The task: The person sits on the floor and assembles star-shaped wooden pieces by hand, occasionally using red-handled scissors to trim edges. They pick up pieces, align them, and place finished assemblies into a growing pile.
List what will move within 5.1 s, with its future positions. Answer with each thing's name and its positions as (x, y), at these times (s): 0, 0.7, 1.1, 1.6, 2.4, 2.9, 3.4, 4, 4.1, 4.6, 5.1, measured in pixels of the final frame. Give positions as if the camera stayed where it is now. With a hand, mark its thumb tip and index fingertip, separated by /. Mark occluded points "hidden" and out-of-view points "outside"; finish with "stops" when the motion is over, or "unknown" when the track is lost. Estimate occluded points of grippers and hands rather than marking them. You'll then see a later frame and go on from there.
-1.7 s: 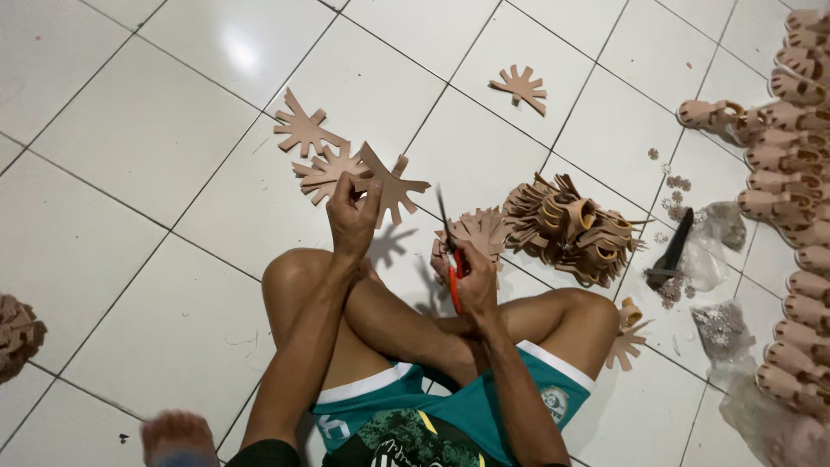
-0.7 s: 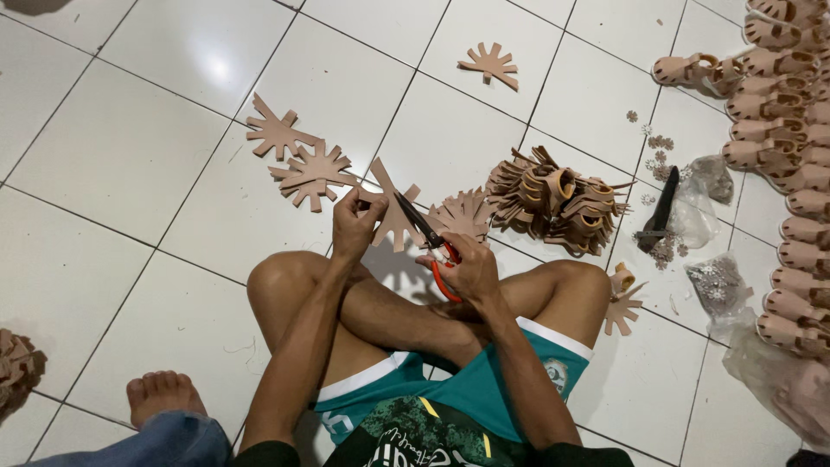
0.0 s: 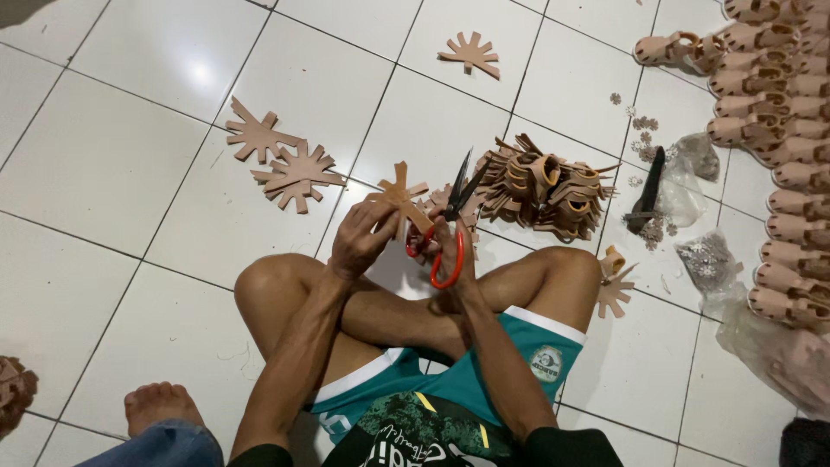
red-handled scissors: (450, 221) (407, 233) (437, 230) (439, 243) (427, 264) (424, 265) (475, 253) (458, 250) (465, 231) (461, 226) (456, 240)
tan star-shaped piece: (401, 198) (397, 198) (408, 204) (393, 195) (399, 192) (394, 191) (404, 224) (407, 236) (413, 241) (421, 255) (408, 235)
left hand: (396, 221)/(396, 212) (398, 217)/(396, 222) (397, 214)/(395, 221) (390, 207)/(385, 218) (392, 209)/(392, 215) (391, 210)/(393, 213) (369, 208)/(353, 168) (403, 236)/(400, 234) (410, 244)/(408, 237) (413, 241)/(408, 241) (400, 222)/(397, 224)
right hand: (435, 223)/(429, 221) (408, 234)/(421, 217) (415, 226)/(431, 220) (420, 243)/(427, 234) (421, 268)/(422, 280) (417, 268)/(421, 280) (469, 250)/(460, 257) (439, 239)/(452, 229) (443, 229)/(452, 225) (435, 228)/(451, 225) (435, 243)/(443, 240)

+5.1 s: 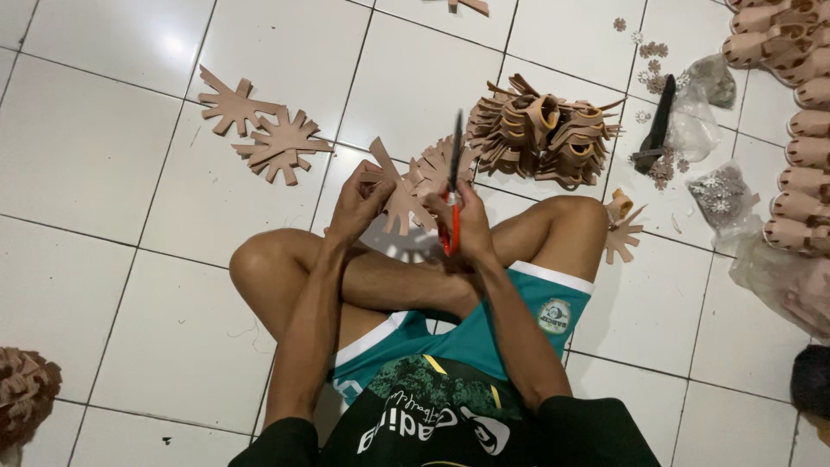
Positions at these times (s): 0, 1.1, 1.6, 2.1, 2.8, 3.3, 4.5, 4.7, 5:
red-handled scissors: (453, 195) (483, 198) (458, 260) (477, 281) (510, 254) (438, 170) (494, 160) (473, 178) (467, 170)
tan star-shaped piece: (402, 195) (398, 211) (391, 209) (326, 173) (442, 174) hidden hidden hidden hidden
thick stack of tan star-shaped pieces: (438, 173) (438, 173) (438, 173) (438, 173) (438, 173) (413, 172) stops
left hand: (392, 182)/(389, 184) (389, 223)/(391, 214) (389, 238)/(391, 231) (330, 177)/(313, 169) (430, 198)/(416, 171) (414, 183)/(373, 171) (407, 178)/(370, 168) (410, 176)/(380, 164) (412, 184)/(384, 165)
right hand: (431, 200)/(439, 196) (460, 203)/(469, 187) (438, 280)/(460, 246) (465, 311)/(459, 279) (491, 253)/(495, 254) (431, 177)/(439, 153) (470, 162)/(484, 155) (462, 181)/(480, 163) (453, 176)/(477, 147)

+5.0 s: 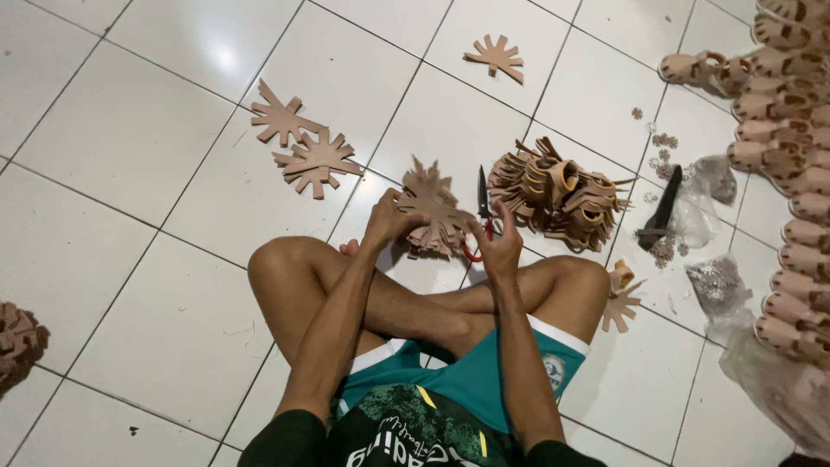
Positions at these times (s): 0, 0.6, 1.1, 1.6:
thick stack of tan star-shaped pieces: (432, 210) (447, 230) (450, 231) (441, 227)
small bunch of tan star-shaped pieces: (318, 162) (320, 162) (339, 161) (353, 171)
left hand: (431, 221)/(406, 199) (302, 165)/(294, 134) (337, 172)/(326, 160) (347, 174)/(337, 170)
right hand: (470, 221)/(497, 198) (459, 237)/(464, 210) (465, 238)/(452, 233) (455, 234)/(442, 221)

